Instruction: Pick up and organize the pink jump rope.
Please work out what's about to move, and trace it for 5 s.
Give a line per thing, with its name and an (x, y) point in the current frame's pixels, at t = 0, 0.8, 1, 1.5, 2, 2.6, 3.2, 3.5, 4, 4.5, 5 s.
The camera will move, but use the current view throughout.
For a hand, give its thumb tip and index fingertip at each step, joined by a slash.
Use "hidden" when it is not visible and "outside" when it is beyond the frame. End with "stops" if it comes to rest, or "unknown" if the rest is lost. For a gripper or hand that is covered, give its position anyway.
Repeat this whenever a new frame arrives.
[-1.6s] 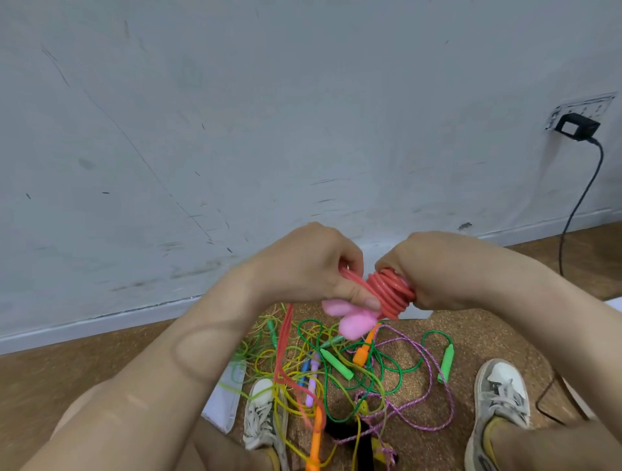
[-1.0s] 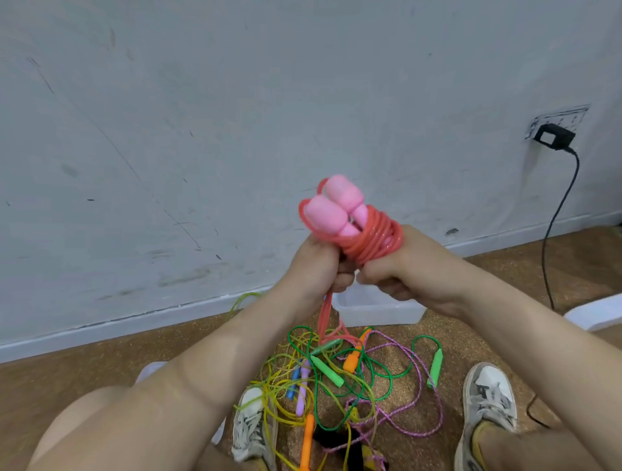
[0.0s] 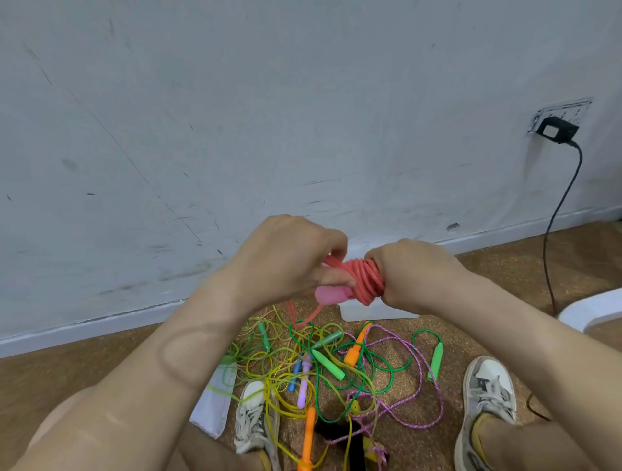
red jump rope with pink handles: (362, 282) (358, 248) (358, 240) (362, 263) (360, 295) (371, 226) (351, 239) (368, 234) (378, 232) (369, 232) (359, 242)
left hand: (364, 274)/(343, 249) (357, 240)/(350, 250) (337, 248)/(346, 251) (341, 276)/(338, 270) (340, 257)/(341, 264) (335, 240)/(344, 243) (364, 222)/(359, 256) (374, 259)/(361, 225) (357, 242)/(357, 214) (328, 201)/(336, 193) (316, 247)/(315, 244)
right hand: (383, 276)/(378, 273) (360, 306)/(366, 284) (350, 292)/(349, 283) (382, 272)/(378, 268) (390, 300)/(374, 291) (354, 277)/(364, 257) (325, 274)/(346, 205) (343, 248)/(350, 233) (352, 237)/(352, 237) (356, 242)/(345, 239) (335, 255)/(335, 251)

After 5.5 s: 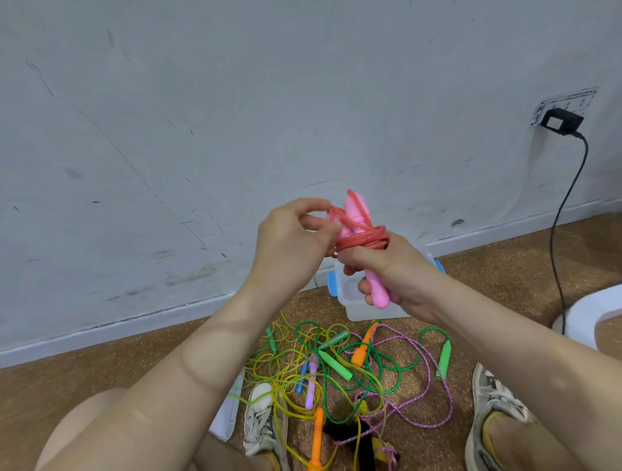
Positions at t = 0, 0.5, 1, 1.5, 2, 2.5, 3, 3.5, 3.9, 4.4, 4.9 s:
red jump rope with pink handles: (363, 239) (358, 261) (373, 268) (387, 311) (372, 283) (361, 260) (351, 242) (355, 214) (350, 222) (363, 242) (376, 262)
left hand: (334, 224)/(334, 207) (319, 243)/(325, 242) (316, 249)/(327, 251) (369, 278)/(382, 264) (358, 250)/(371, 240) (352, 237)/(344, 221) (345, 220)/(344, 213) (326, 186)/(314, 210) (329, 199)/(336, 199) (341, 228)/(336, 235) (384, 248)/(385, 268)
right hand: (336, 257)/(336, 250) (348, 291)/(345, 265) (372, 305)/(367, 294) (401, 354)/(396, 336) (377, 326)/(370, 270) (349, 272)/(359, 223) (335, 255)/(342, 211) (345, 236)/(357, 177) (349, 246)/(354, 185) (351, 258)/(365, 205) (379, 287)/(373, 258)

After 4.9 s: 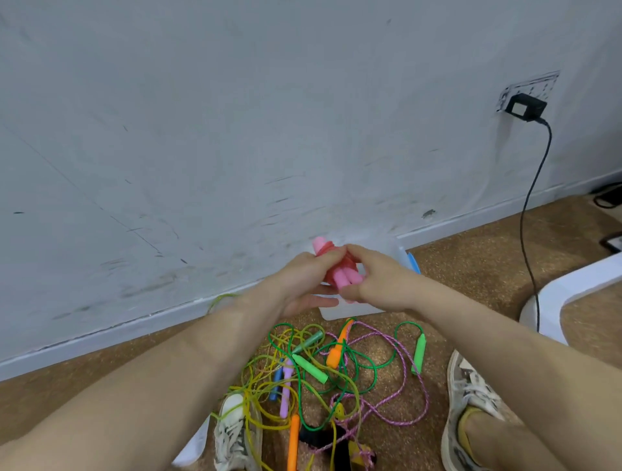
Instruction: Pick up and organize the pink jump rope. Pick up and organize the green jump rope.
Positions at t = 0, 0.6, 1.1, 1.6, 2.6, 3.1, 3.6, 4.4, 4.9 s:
red jump rope with pink handles: (339, 267) (329, 265) (332, 298) (327, 289) stops
green jump rope with green handles: (349, 369) (349, 369) (349, 369) (325, 378) (273, 273) (260, 261) (298, 218) (280, 253) (317, 236)
left hand: (347, 252)/(349, 273) (331, 259)/(329, 271) (327, 278)/(330, 282) (300, 379)/(312, 355) (190, 200)/(210, 210) (124, 140)/(148, 149) (317, 281)/(323, 287) (236, 244)/(234, 208) (314, 283)/(306, 276)
right hand: (342, 295)/(336, 263) (335, 276)/(338, 282) (331, 297)/(332, 295) (339, 371)/(335, 356) (406, 304)/(384, 311) (252, 301)/(260, 313) (304, 145)/(290, 155) (289, 242)/(286, 253) (317, 142)/(315, 138)

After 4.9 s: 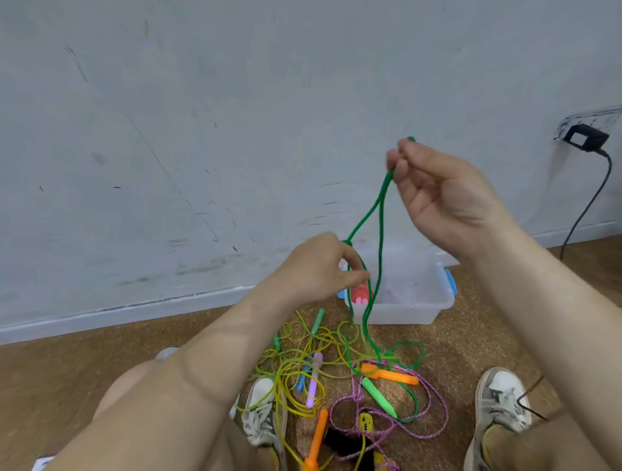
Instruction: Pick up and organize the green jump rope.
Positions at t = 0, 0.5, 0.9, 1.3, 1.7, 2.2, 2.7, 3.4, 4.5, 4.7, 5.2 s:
green jump rope with green handles: (376, 233) (348, 226) (241, 237) (351, 272) (347, 253) (301, 250) (201, 230) (313, 260) (367, 277) (401, 247) (381, 284)
left hand: (373, 273)/(363, 267) (341, 187)/(357, 208) (203, 160)/(228, 184) (357, 245)/(356, 249) (333, 181)/(345, 209) (267, 156)/(284, 179) (85, 150)/(118, 162) (288, 211)/(294, 196) (329, 282)/(351, 247) (340, 292)/(323, 294) (348, 239)/(356, 246)
right hand: (400, 148)/(400, 145) (373, 207)/(369, 207) (369, 278)/(366, 285) (375, 175)/(376, 181) (355, 205)/(348, 212) (316, 274)/(326, 288) (366, 290)/(375, 306) (305, 281)/(295, 268) (329, 262)/(321, 252) (363, 218)/(357, 223) (342, 222)/(332, 291)

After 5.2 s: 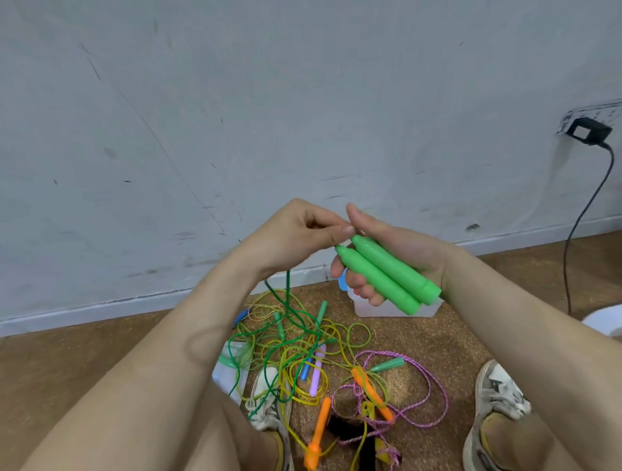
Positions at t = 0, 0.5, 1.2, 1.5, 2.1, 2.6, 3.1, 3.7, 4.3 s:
green jump rope with green handles: (381, 272) (342, 242) (349, 219) (371, 213) (349, 270) (335, 239) (382, 219) (342, 279) (333, 279)
left hand: (349, 228)/(358, 235) (312, 208)/(329, 205) (313, 183)/(325, 193) (344, 254)/(350, 247) (357, 269)/(355, 258) (364, 239)/(347, 246) (359, 253)/(352, 247) (336, 269)/(334, 259) (354, 252)/(338, 242)
right hand: (344, 211)/(334, 278) (321, 275)/(344, 269) (329, 242)/(340, 238) (365, 242)/(368, 234) (341, 272)/(351, 262) (320, 266)/(340, 278) (373, 235)/(402, 243) (339, 295)/(361, 275) (329, 304)/(351, 295)

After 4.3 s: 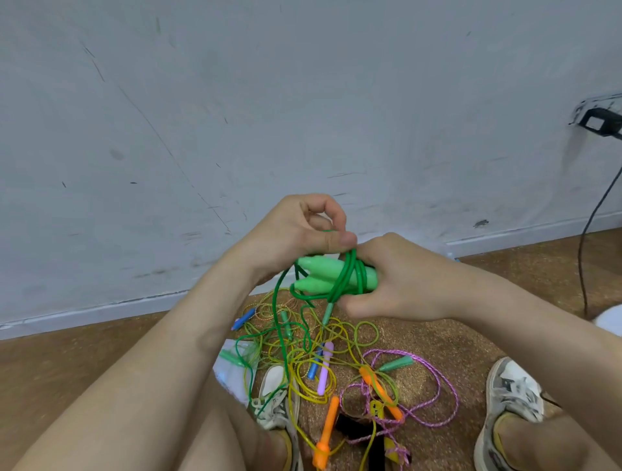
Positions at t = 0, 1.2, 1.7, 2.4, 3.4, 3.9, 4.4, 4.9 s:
green jump rope with green handles: (339, 277) (344, 292) (375, 208) (364, 273) (407, 199) (367, 284) (368, 244) (411, 204)
left hand: (361, 250)/(344, 239) (358, 291)/(340, 265) (357, 234)/(365, 251) (352, 257)/(349, 248) (369, 252)/(371, 253) (376, 259)/(369, 255) (356, 230)/(356, 253) (360, 252)/(363, 256)
right hand: (336, 303)/(357, 293) (338, 298)/(328, 268) (375, 241)/(378, 195) (386, 275)/(383, 268) (409, 223)/(416, 224) (383, 285)/(379, 272) (374, 273)/(369, 228) (413, 223)/(422, 217)

